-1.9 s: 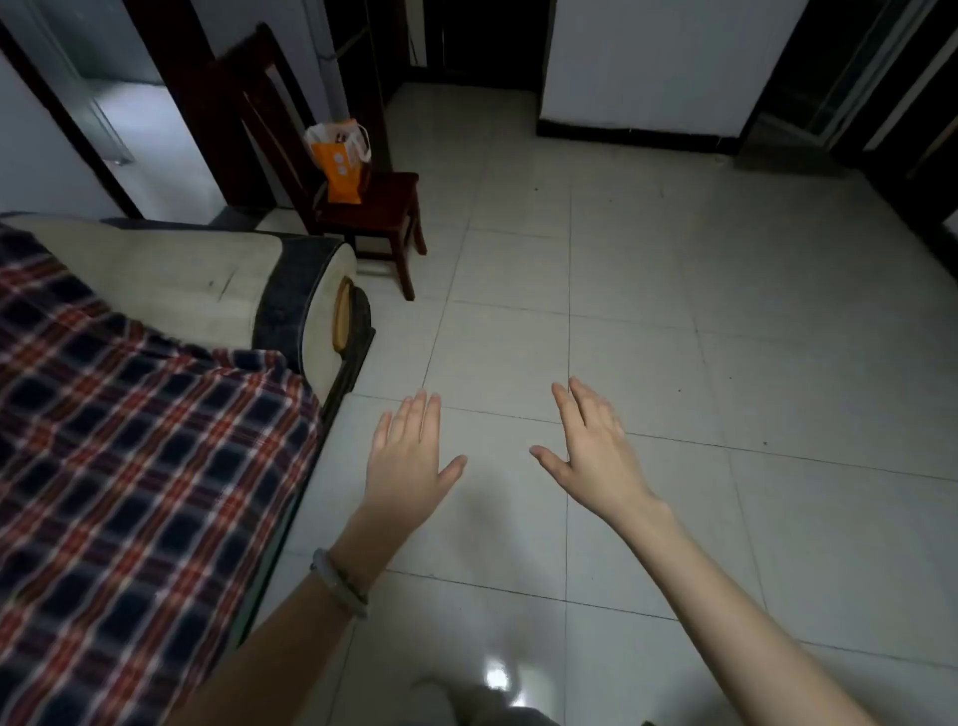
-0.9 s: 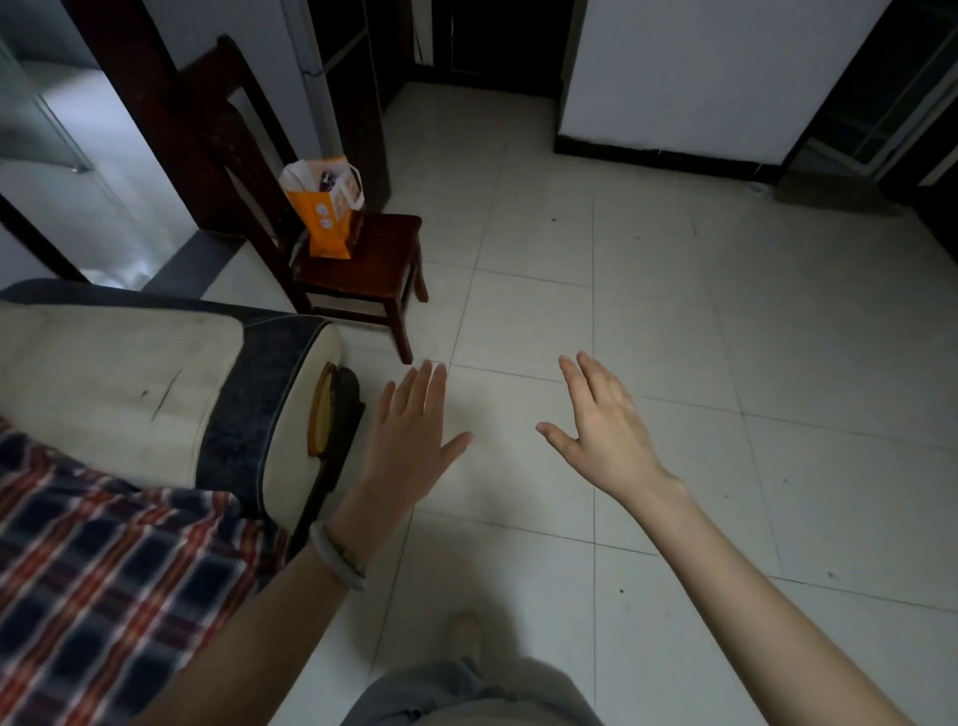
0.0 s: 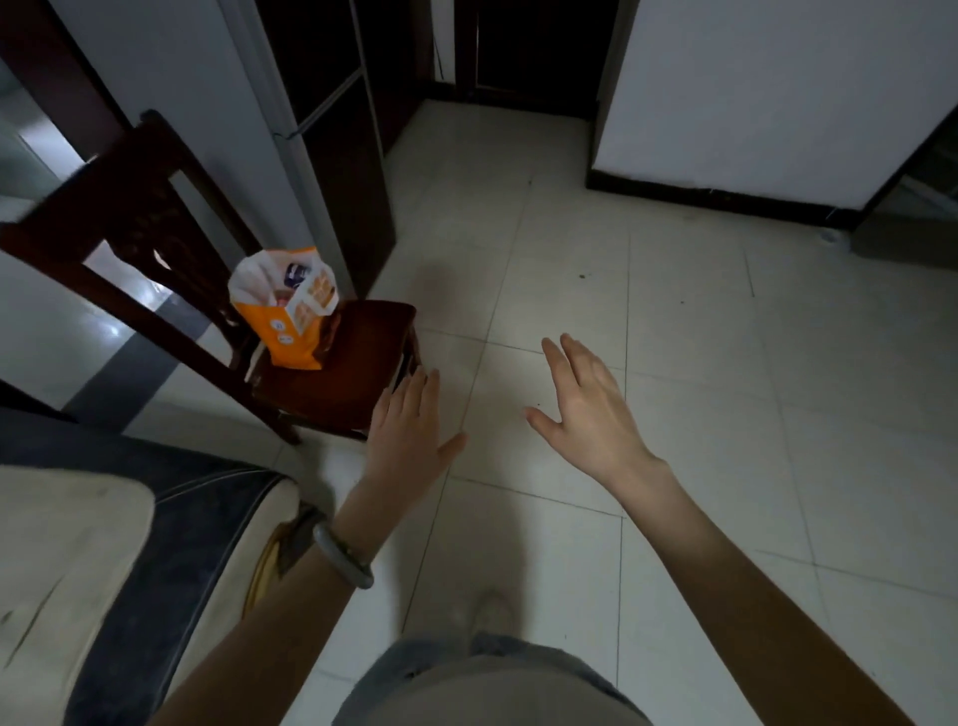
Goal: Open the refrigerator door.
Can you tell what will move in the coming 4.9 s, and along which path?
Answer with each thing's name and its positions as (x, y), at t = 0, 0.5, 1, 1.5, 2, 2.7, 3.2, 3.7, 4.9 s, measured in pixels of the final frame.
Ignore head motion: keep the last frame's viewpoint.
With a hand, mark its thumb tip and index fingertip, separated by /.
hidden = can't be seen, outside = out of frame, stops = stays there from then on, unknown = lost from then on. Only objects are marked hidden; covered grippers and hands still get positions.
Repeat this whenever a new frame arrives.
dark red upper refrigerator door: (311, 54) (311, 54) (311, 54) (311, 54) (311, 54) (311, 54) (311, 54) (311, 54) outside
left hand: (462, 440)/(427, 381) (455, 276)/(426, 233) (430, 167)/(404, 134) (414, 131)/(387, 105) (395, 88)/(362, 64) (329, 24)/outside outside outside outside
right hand: (527, 408)/(551, 340) (498, 259)/(513, 211) (462, 146)/(472, 109) (442, 108)/(446, 79) (413, 60)/(403, 32) outside outside outside outside

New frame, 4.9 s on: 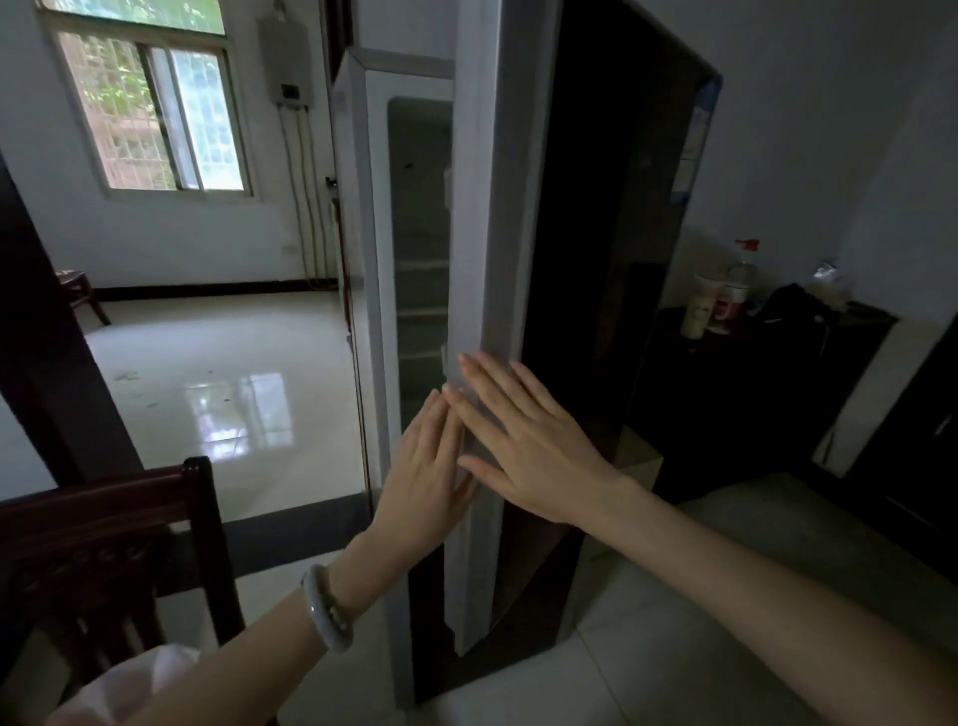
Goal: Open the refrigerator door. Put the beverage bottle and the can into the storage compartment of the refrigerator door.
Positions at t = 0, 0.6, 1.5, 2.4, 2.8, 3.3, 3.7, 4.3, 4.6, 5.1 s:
dark red upper refrigerator door: (584, 329) (684, 381) (790, 340) (811, 307) (814, 303) (813, 298) (816, 295) (839, 300) stops
left hand: (488, 462)/(464, 397) (635, 520)/(604, 444) (795, 463)/(803, 404) (855, 430)/(904, 382) (863, 426)/(908, 374) (877, 409)/(915, 357) (867, 407)/(906, 355) (836, 422)/(848, 372) (709, 456)/(703, 401) (487, 561)/(453, 501)
right hand: (460, 453)/(451, 380) (764, 545)/(761, 458) (838, 497)/(868, 448) outside outside (945, 417)/outside (942, 415)/outside (887, 426)/(901, 373) (752, 465)/(744, 415) (515, 541)/(492, 480)

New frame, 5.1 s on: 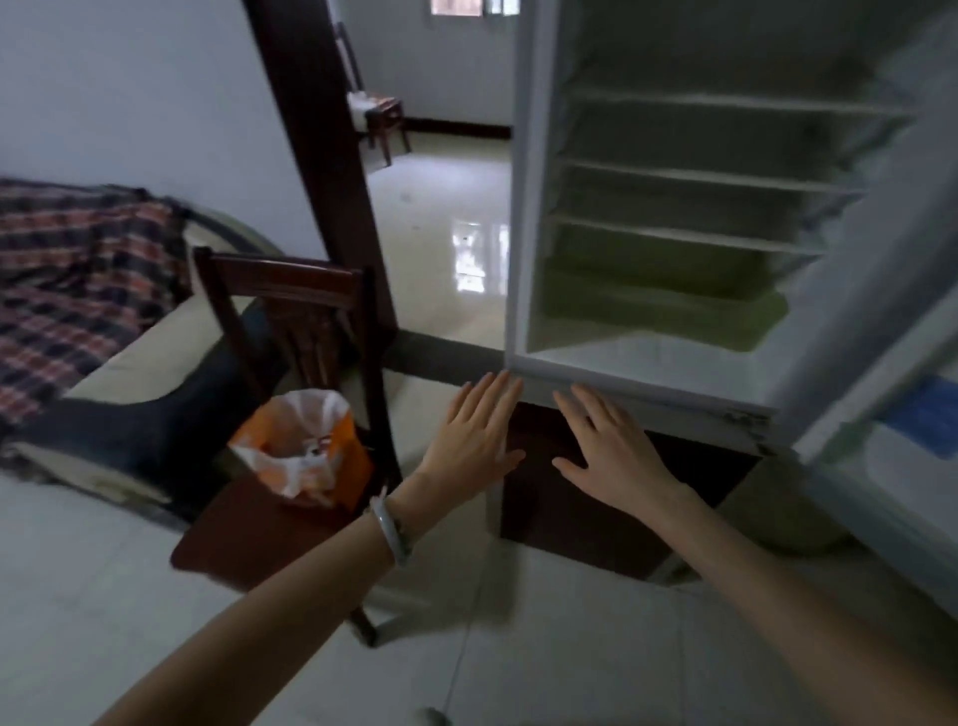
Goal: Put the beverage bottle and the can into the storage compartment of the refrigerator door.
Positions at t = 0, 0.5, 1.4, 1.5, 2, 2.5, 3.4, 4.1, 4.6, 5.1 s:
blue Pepsi can: hidden hidden (324, 451) (324, 451) (324, 451) (315, 451) (308, 396) (328, 348) (451, 373) (677, 486)
clear bottle with red cap and red-white label: hidden hidden (304, 455) (304, 455) (304, 455) (304, 455) (301, 451) (299, 365) (406, 378) (598, 449)
left hand: (519, 457)/(511, 384) (316, 455)/(296, 399) (289, 429)/(257, 407) (287, 425)/(258, 403) (282, 432)/(259, 415) (288, 433)/(276, 418) (276, 446)/(277, 437) (293, 361)/(299, 344) (403, 369)/(418, 348) (604, 432)/(619, 419)
right hand: (550, 454)/(558, 383) (351, 431)/(347, 378) (335, 397)/(323, 381) (333, 399)/(321, 386) (323, 434)/(317, 430) (334, 444)/(320, 436) (320, 401)/(303, 381) (332, 359)/(323, 332) (450, 389)/(452, 347) (653, 499)/(697, 446)

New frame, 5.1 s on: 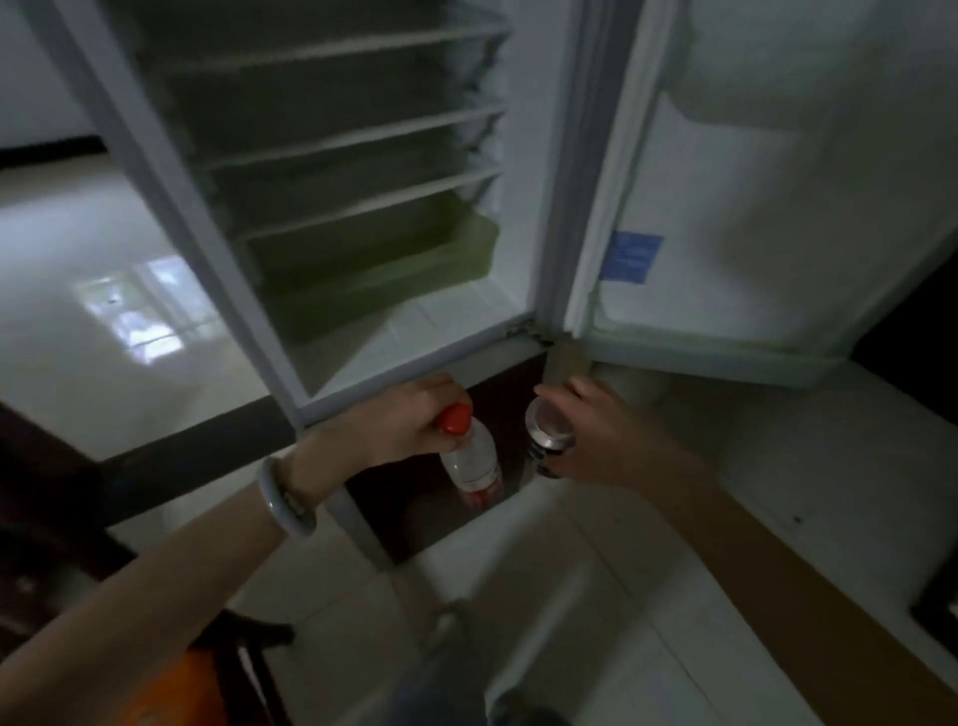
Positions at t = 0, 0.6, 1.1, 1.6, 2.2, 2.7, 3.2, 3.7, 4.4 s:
blue Pepsi can: (549, 436) (697, 328) (728, 271) (714, 262) (741, 241) (953, 79) (915, 94) (921, 90) (884, 109)
clear bottle with red cap and red-white label: (470, 457) (619, 289) (650, 245) (634, 271) (649, 270) (669, 270) stops
left hand: (467, 439)/(467, 415) (629, 261)/(627, 247) (669, 230)/(662, 217) (642, 248)/(635, 243) (659, 248)/(671, 217) (782, 195)/(821, 137) (777, 226)/(823, 156) (768, 227)/(794, 155) (557, 340)/(525, 272)
right hand: (541, 461)/(537, 390) (688, 340)/(714, 277) (718, 285)/(744, 225) (712, 274)/(721, 220) (742, 252)/(746, 199) (950, 78)/outside (909, 103)/(940, 37) (925, 89)/outside (592, 317)/(566, 239)

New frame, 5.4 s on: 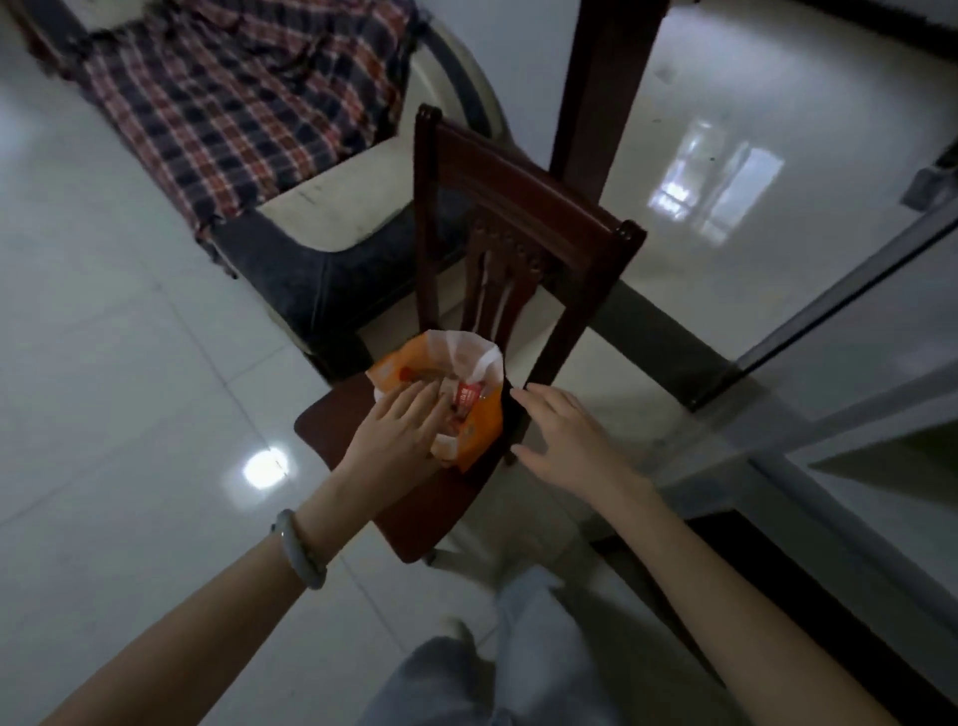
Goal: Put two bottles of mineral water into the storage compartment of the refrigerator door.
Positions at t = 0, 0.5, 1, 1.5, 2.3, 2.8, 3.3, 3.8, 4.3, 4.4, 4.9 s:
clear water bottle with white cap: hidden (419, 402) (419, 402) (421, 417) (446, 346) (477, 298) (473, 291) (485, 276) (514, 258) (527, 264) (613, 409)
clear water bottle with red cap: hidden (456, 427) (456, 427) (456, 427) (456, 427) (453, 401) (449, 370) (444, 331) (449, 282) (454, 284) (527, 380)
left hand: (435, 475)/(437, 406) (417, 424)/(412, 379) (384, 412)/(385, 391) (395, 406)/(386, 392) (413, 386)/(405, 373) (460, 365)/(447, 373) (459, 374)/(460, 405) (461, 336)/(434, 333) (476, 304)/(437, 280) (480, 310)/(443, 275) (541, 416)/(530, 349)
right hand: (511, 443)/(513, 381) (469, 383)/(454, 360) (421, 396)/(417, 385) (412, 419)/(421, 421) (439, 355)/(455, 332) (469, 314)/(482, 288) (467, 311)/(479, 287) (476, 295)/(487, 264) (498, 280)/(518, 247) (505, 284)/(530, 250) (578, 430)/(636, 384)

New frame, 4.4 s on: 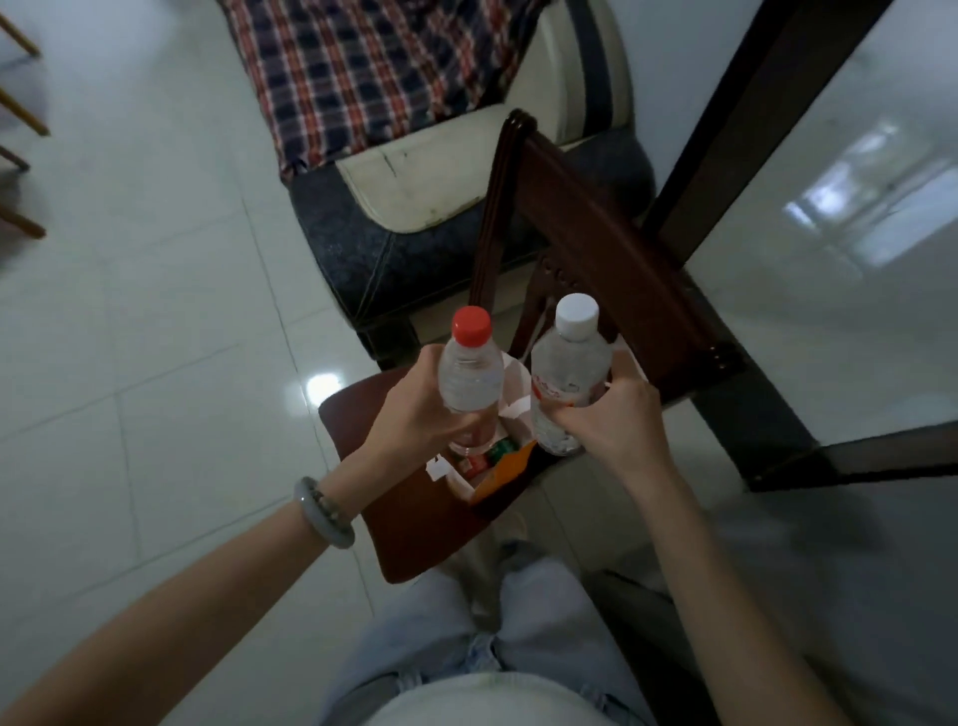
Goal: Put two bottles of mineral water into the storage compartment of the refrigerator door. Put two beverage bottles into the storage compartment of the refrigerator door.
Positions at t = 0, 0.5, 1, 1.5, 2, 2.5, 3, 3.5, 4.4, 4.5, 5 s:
clear water bottle with white cap: (567, 376) (607, 656) outside hidden hidden hidden hidden hidden hidden hidden hidden
clear water bottle with red cap: (470, 380) (499, 593) outside hidden hidden hidden hidden hidden hidden hidden hidden
left hand: (498, 410)/(467, 353) (515, 618)/(526, 528) outside unknown
right hand: (531, 398)/(578, 353) (553, 664)/(649, 630) outside unknown

